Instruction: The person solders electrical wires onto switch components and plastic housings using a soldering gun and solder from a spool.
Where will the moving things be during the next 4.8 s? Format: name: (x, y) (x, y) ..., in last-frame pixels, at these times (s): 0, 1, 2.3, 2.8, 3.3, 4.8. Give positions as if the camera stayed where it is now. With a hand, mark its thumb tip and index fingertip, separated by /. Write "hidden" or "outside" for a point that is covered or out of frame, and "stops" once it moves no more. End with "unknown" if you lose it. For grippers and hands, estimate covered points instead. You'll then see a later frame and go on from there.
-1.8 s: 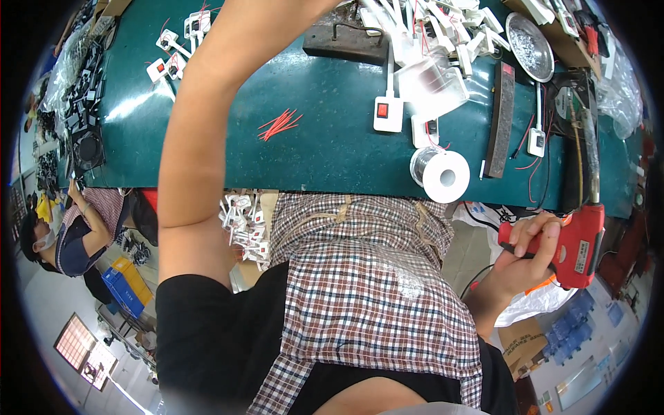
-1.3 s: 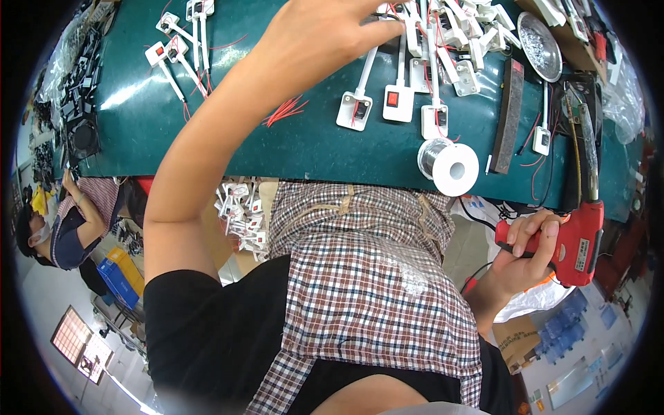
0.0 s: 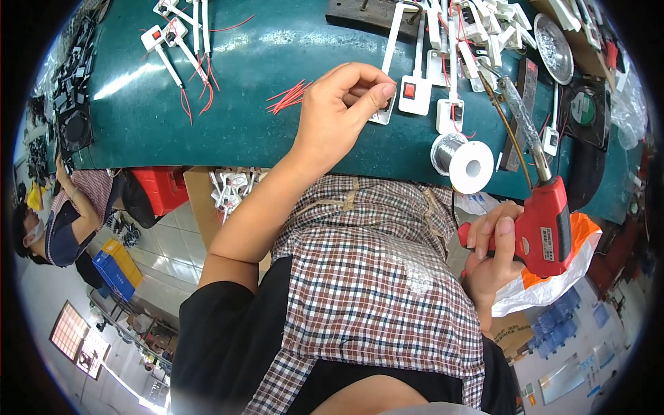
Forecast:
red soldering gun: (543, 221) (493, 209) (492, 210) (502, 214) (506, 216) (488, 209)
short red wire: hidden hidden hidden hidden (299, 91) (379, 112)
left hand: (388, 90)/(384, 86) (380, 109)/(378, 104) unknown
right hand: (505, 215)/(498, 217) (454, 220)/(460, 215) (453, 221)/(459, 213) (461, 223)/(467, 216) (461, 224)/(467, 220) (451, 221)/(458, 215)

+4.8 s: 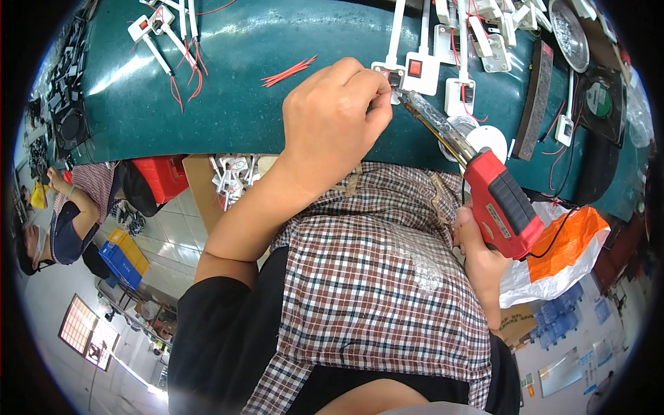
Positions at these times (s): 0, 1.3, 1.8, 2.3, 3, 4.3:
red soldering gun: (499, 199) (515, 206) (533, 212) (558, 225) (566, 235) (566, 233)
white switch housing with stem: (390, 80) (390, 81) (390, 81) (341, 4) outside hidden
left hand: (377, 93)/(378, 91) (377, 96)/(374, 99) (379, 87)/(371, 84) outside (444, 14)/(429, 18) (362, 58)/(361, 39)
right hand: (459, 210)/(467, 204) (470, 210)/(473, 209) (485, 209)/(484, 211) (518, 213)/(513, 217) (527, 222)/(529, 213) (530, 221)/(522, 220)

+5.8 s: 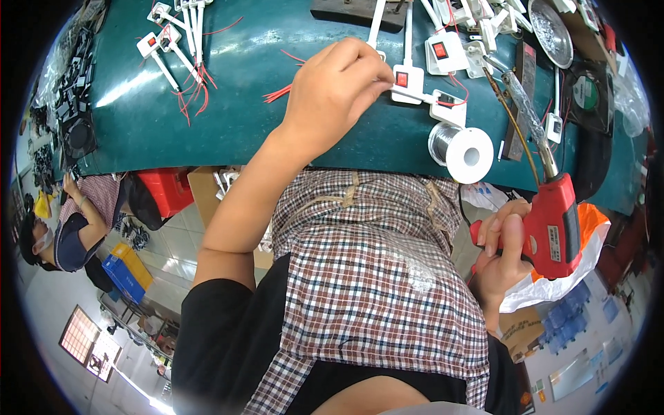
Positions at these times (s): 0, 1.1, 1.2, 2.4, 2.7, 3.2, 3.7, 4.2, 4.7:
red soldering gun: (552, 220) (495, 181) (495, 179) (495, 178) (493, 178) (505, 183) (511, 186) stops
white switch housing with stem: (373, 55) (375, 66) (375, 66) (376, 66) (376, 67) (377, 67) (376, 66) (370, 68) (370, 68)
short red wire: hidden hidden hidden hidden hidden hidden hidden (289, 92) (301, 79)
left hand: (382, 86)/(386, 79) (365, 75)/(361, 73) (365, 76)/(361, 74) (366, 77)/(361, 76) (365, 77)/(360, 76) (367, 77)/(361, 76) (365, 75)/(361, 68) (290, 97)/(279, 92) (301, 92)/(290, 89)
right hand: (512, 214)/(508, 210) (450, 195)/(458, 179) (453, 193)/(461, 177) (442, 198)/(452, 172) (442, 196)/(452, 170) (457, 193)/(466, 180) (460, 196)/(465, 191) stops

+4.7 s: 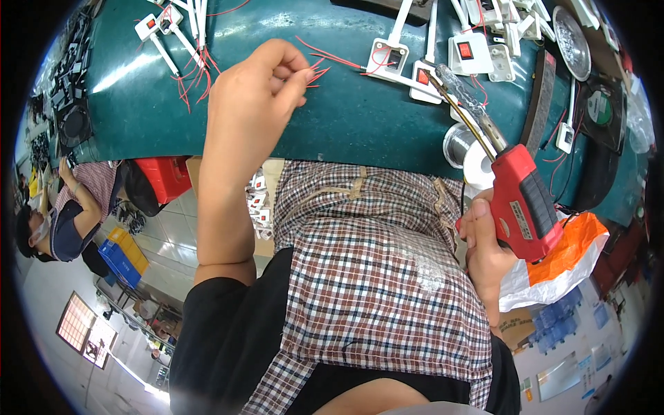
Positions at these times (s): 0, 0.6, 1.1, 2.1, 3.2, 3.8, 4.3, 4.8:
red soldering gun: (522, 197) (505, 186) (501, 183) (500, 183) (550, 202) (563, 215) (576, 229) (579, 235)
white switch housing with stem: (387, 58) (393, 55) (393, 56) (393, 55) (394, 57) (183, 8) (169, 1) (169, 1)
white switch housing with stem: (467, 112) (467, 112) (467, 112) (467, 112) (467, 112) (467, 112) (466, 108) (393, 94)
short red wire: (313, 65) (385, 69) (380, 72) (378, 71) hidden hidden hidden hidden
left hand: (313, 80)/(300, 76) (379, 72)/(377, 69) (378, 74)/(377, 70) (378, 74)/(376, 71) (381, 46)/(370, 38) outside (386, 86)/(398, 76) (412, 25)/(424, 18)
right hand: (475, 202)/(477, 200) (461, 195)/(468, 181) (450, 200)/(465, 172) (450, 199)/(465, 170) (506, 196)/(519, 175) (524, 204)/(524, 198) (542, 215)/(537, 212) (548, 220)/(541, 221)

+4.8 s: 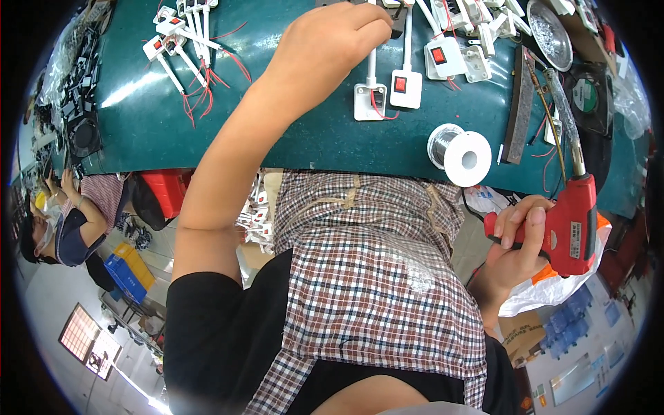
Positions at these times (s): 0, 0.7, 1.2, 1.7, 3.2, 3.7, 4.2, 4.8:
red soldering gun: (572, 220) (555, 211) (533, 210) (518, 207) (499, 199) (490, 198) (507, 202) (510, 205)
left hand: (382, 37)/(391, 29) (369, 114)/(374, 106) (378, 98)/(374, 91) (379, 105)/(373, 101) unknown
right hand: (536, 209)/(530, 211) (514, 204)/(508, 207) (484, 212)/(485, 206) (469, 214)/(471, 209) (456, 210)/(463, 200) (450, 211)/(456, 202) (461, 210)/(464, 210) (465, 211)/(467, 212)

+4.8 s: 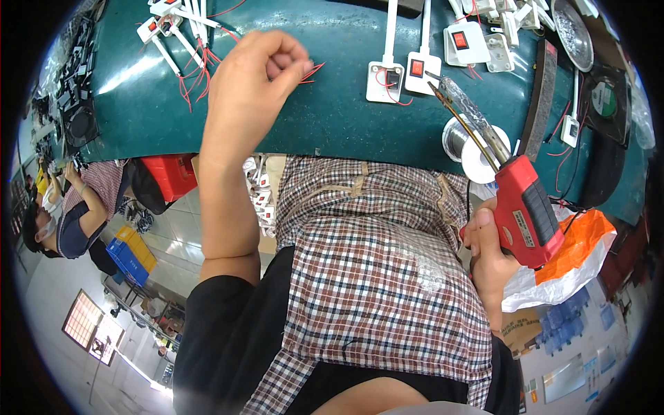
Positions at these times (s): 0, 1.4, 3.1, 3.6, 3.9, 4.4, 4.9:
red soldering gun: (525, 205) (500, 194) (506, 199) (500, 195) (507, 199) (502, 197) (523, 202)
short red wire: (310, 71) (385, 91) (389, 94) stops
left hand: (307, 60)/(300, 50) (378, 90)/(377, 89) (378, 94)/(377, 90) unknown
right hand: (478, 208)/(480, 209) (462, 205)/(468, 198) (465, 207)/(469, 206) (461, 206)/(466, 201) (465, 206)/(468, 205) (463, 207)/(467, 206) (478, 204)/(479, 205)

